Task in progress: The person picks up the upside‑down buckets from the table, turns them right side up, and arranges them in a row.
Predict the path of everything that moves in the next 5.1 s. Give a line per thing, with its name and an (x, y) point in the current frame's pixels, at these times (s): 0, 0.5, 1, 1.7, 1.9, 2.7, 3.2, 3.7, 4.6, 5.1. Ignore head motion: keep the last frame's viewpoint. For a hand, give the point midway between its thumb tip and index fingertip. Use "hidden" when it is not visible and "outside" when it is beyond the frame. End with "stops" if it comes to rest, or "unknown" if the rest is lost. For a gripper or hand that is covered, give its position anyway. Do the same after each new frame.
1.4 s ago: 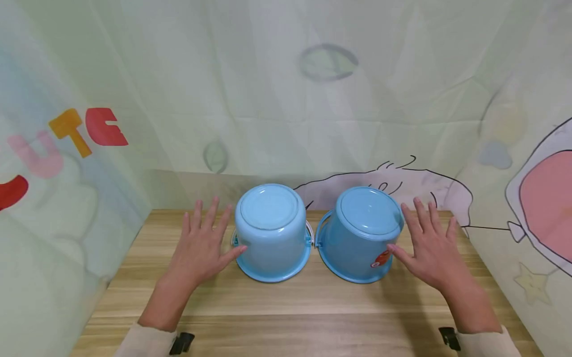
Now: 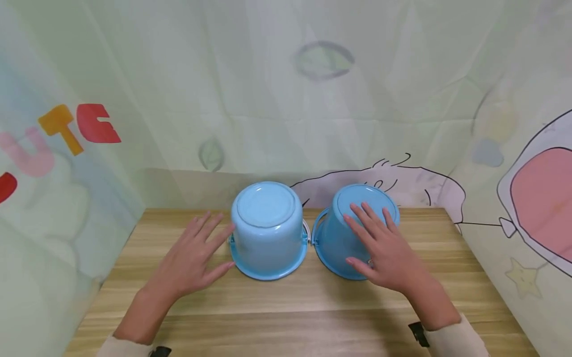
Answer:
left hand: (224, 242) (226, 251) (225, 259) (227, 265) (228, 264) (228, 265) stops
right hand: (334, 236) (307, 256) (294, 268) (289, 272) (289, 271) (287, 268) (286, 269) (285, 268) stops

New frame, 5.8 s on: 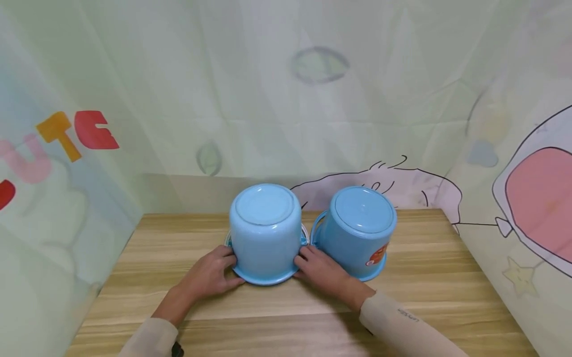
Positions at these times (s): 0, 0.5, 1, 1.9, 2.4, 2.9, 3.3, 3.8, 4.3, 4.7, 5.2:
light blue bucket with white handle: (265, 235) (267, 233) (270, 231) (267, 221) (269, 214) (272, 208) (276, 200) (279, 196) (275, 201) (276, 208) (276, 220)
left hand: (230, 273) (227, 268) (224, 262) (216, 256) (216, 250) (216, 243) (220, 238) (223, 229) (220, 225) (222, 218) (222, 215)
right hand: (284, 268) (290, 264) (294, 263) (294, 254) (300, 247) (301, 243) (308, 238) (315, 231) (312, 227) (312, 222) (311, 218)

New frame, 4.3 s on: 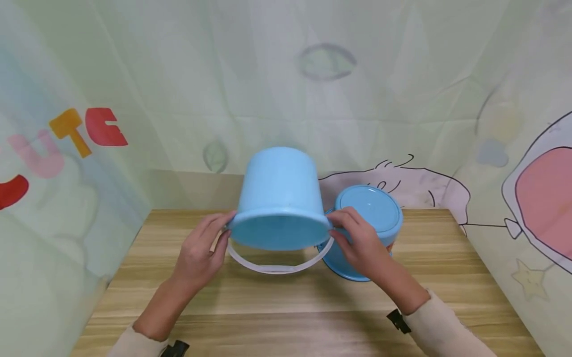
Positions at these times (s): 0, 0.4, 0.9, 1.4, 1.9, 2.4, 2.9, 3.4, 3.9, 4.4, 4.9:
light blue bucket with white handle: (280, 199) (280, 206) (281, 218) (280, 227) (282, 233) (278, 234) (277, 235) stops
left hand: (225, 221) (227, 215) (227, 212) (227, 207) (229, 204) (225, 201) (228, 199) (228, 197) (228, 197) (228, 197) (228, 207)
right hand: (316, 225) (316, 221) (316, 216) (315, 210) (316, 206) (309, 204) (307, 202) (301, 200) (299, 202) (298, 210) (301, 218)

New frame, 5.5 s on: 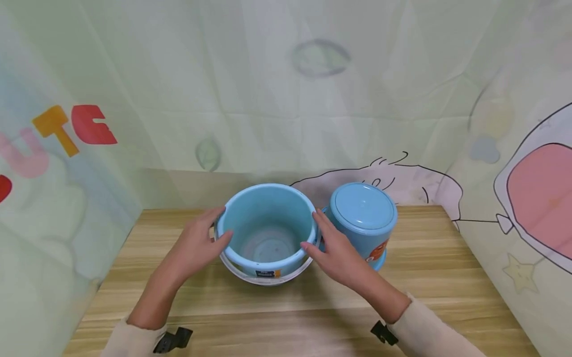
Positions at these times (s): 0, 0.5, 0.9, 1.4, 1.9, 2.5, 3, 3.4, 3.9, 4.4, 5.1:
light blue bucket with white handle: (268, 234) (269, 231) (270, 225) (272, 220) stops
left hand: (219, 219) (221, 220) (224, 215) (226, 209) (228, 205) (226, 202) (236, 199) (256, 214) (284, 232) (313, 254) (330, 274)
right hand: (297, 226) (297, 222) (299, 214) (300, 207) (300, 202) (300, 200) (320, 206) (349, 218) (374, 232) (386, 244) (383, 256)

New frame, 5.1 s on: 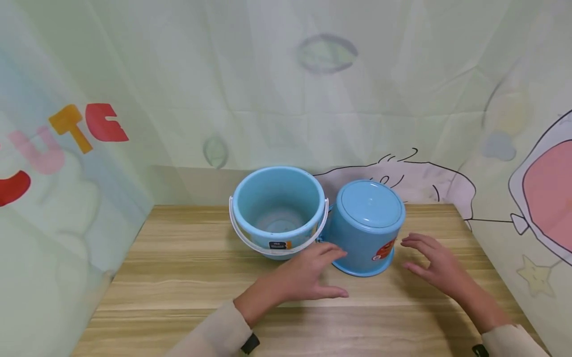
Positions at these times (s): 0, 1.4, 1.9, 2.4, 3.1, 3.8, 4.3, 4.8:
left hand: (335, 272) (323, 270) (323, 265) (323, 264) (324, 264) (324, 264) stops
right hand: (390, 255) (377, 264) (375, 262) (374, 261) (373, 261) (380, 266) (383, 266) (392, 263)

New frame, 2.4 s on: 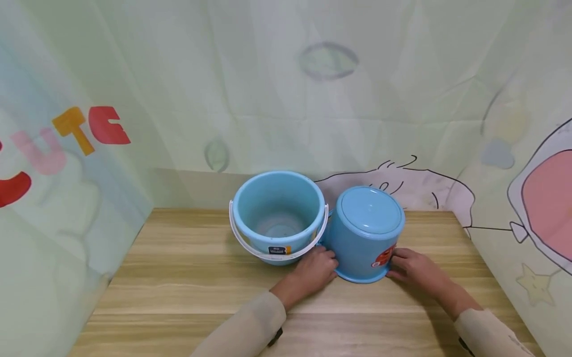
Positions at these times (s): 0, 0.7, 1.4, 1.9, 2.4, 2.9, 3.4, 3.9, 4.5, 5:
blue bucket with red sticker: (363, 234) (364, 235) (365, 238) (367, 237) (367, 234) (371, 230) (375, 225) (380, 218) (387, 210) (391, 202)
left hand: (322, 269) (323, 269) (324, 269) (324, 268) (324, 264) (325, 262) (329, 260) (333, 257) (335, 250) (335, 242)
right hand: (373, 267) (373, 267) (379, 272) (382, 272) (392, 269) (394, 264) (403, 259) (416, 253) (429, 247) (436, 241)

